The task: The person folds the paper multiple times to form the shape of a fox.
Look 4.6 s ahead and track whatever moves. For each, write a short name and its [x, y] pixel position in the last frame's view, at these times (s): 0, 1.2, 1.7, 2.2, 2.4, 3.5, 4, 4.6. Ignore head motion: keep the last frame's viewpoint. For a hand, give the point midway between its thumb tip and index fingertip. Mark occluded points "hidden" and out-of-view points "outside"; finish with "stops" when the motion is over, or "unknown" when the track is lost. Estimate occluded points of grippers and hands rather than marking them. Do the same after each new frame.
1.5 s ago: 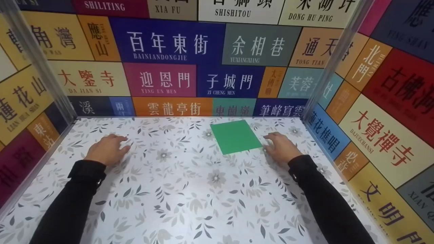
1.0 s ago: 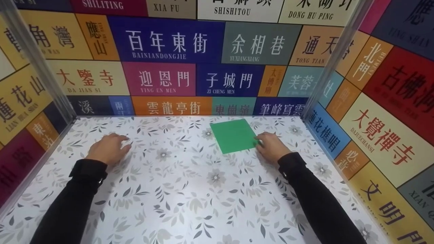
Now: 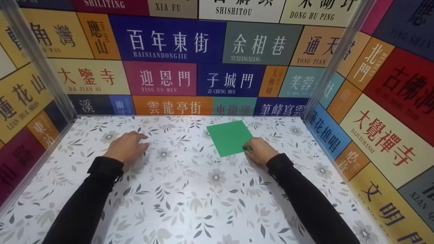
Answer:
green square paper: [231, 138] [222, 148] [217, 152] [213, 156] [212, 158] [207, 164] [208, 166] [208, 169]
left hand: [153, 138] [195, 145] [203, 149] [205, 153] [206, 154] [205, 160] [205, 163] [205, 166]
right hand: [248, 147] [241, 154] [238, 156] [233, 159] [232, 160] [228, 165] [227, 167] [225, 168]

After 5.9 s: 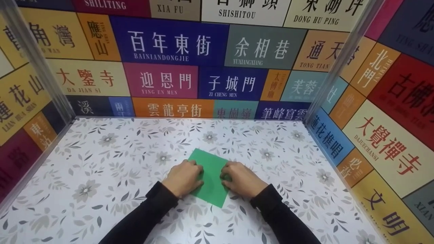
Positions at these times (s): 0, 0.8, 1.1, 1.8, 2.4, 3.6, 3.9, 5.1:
left hand: [205, 175] [205, 172] [201, 164] [199, 149] [201, 148] [204, 148] stops

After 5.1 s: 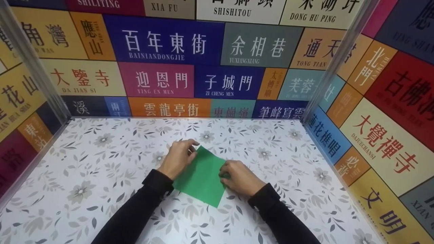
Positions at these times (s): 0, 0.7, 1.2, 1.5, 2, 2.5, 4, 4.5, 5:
green square paper: [202, 176] [204, 179] [204, 180] [205, 180] [207, 180] [212, 181] stops
left hand: [202, 146] [204, 154] [205, 155] [205, 155] [206, 160] [212, 172] [215, 190] [214, 192] [215, 194]
right hand: [224, 175] [225, 175] [225, 176] [227, 179] [227, 179] [228, 179] [230, 180] [232, 179] [234, 179]

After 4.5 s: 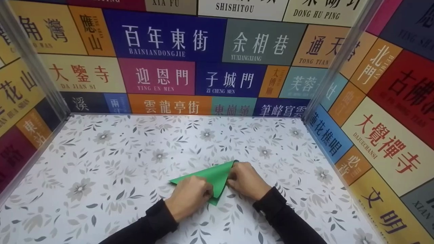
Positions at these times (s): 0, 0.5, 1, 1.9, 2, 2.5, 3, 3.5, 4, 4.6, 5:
right hand: [233, 178] [235, 178] [236, 175] [222, 184] [221, 185] [221, 187] [221, 188] [222, 189] [223, 188] [222, 188] [223, 182]

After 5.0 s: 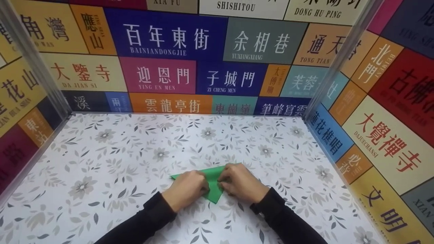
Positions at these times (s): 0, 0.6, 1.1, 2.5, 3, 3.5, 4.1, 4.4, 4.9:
right hand: [224, 180] [221, 164] [213, 167] [212, 168] [215, 167] [212, 165] [216, 163] [219, 162] [225, 160]

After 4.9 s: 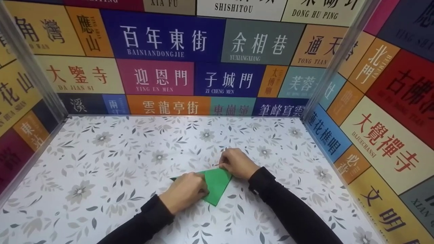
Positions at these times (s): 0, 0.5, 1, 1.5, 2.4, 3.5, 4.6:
right hand: [224, 162] [224, 162] [225, 162] [228, 162] [240, 160] [243, 159] [226, 175]

